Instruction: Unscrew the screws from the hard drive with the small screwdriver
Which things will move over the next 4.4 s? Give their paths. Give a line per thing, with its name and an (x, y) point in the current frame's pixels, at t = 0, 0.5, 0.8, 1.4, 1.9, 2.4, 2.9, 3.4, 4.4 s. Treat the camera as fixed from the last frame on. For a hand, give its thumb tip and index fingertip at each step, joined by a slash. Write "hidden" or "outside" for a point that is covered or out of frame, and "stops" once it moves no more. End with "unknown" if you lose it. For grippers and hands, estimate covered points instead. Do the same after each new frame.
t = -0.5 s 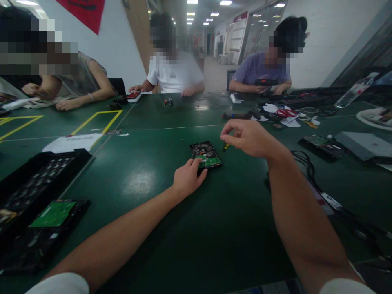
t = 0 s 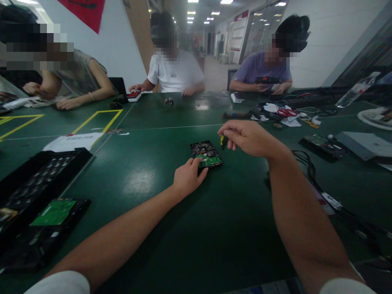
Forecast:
right hand: (225, 133)/(218, 136) (223, 134)/(222, 136) (225, 132)/(219, 135) (222, 137)/(225, 137) (223, 134)/(217, 135) (223, 137)/(226, 137) (222, 133)/(216, 133) (220, 134)/(220, 136) (225, 131)/(221, 134)

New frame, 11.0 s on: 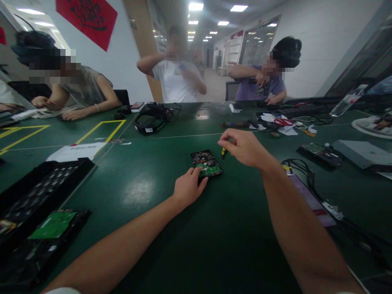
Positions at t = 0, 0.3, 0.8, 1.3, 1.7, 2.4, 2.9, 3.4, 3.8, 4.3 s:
small black and yellow screwdriver: (224, 151) (221, 151) (223, 151) (224, 151) (222, 150) (225, 150) (227, 146) (216, 152) hidden hidden
right hand: (221, 141)/(222, 145) (223, 140)/(218, 143) (222, 143)/(224, 145) (222, 142)/(220, 144) (223, 143)/(218, 143) (223, 140)/(222, 143) (224, 142)/(223, 143) (220, 151)/(216, 150) (219, 152)/(215, 148) (220, 147)/(217, 146)

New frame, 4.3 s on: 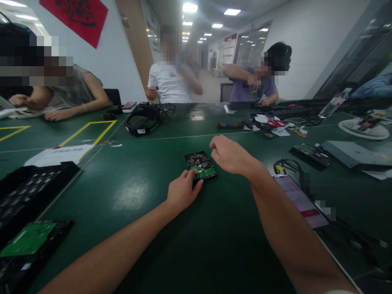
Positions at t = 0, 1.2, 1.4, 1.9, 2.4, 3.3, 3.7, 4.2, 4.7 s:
right hand: (215, 149)/(211, 148) (219, 152)/(213, 149) (218, 151)/(216, 146) (217, 151)/(213, 147) (218, 152)/(213, 148) (217, 150)/(216, 146) (217, 150)/(215, 144) (217, 150)/(212, 145) (212, 146)/(216, 136)

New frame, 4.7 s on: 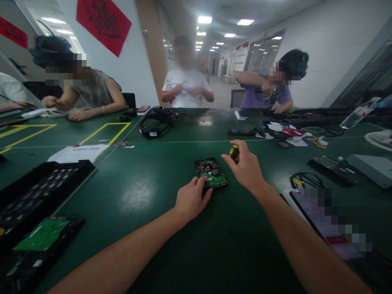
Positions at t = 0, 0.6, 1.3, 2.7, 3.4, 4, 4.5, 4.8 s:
small black and yellow screwdriver: (234, 154) (236, 158) (240, 158) (239, 165) stops
right hand: (225, 154)/(230, 144) (231, 162)/(236, 145) (232, 165)/(245, 148) (230, 172)/(245, 156) (233, 171)/(245, 155) (230, 173)/(242, 154) stops

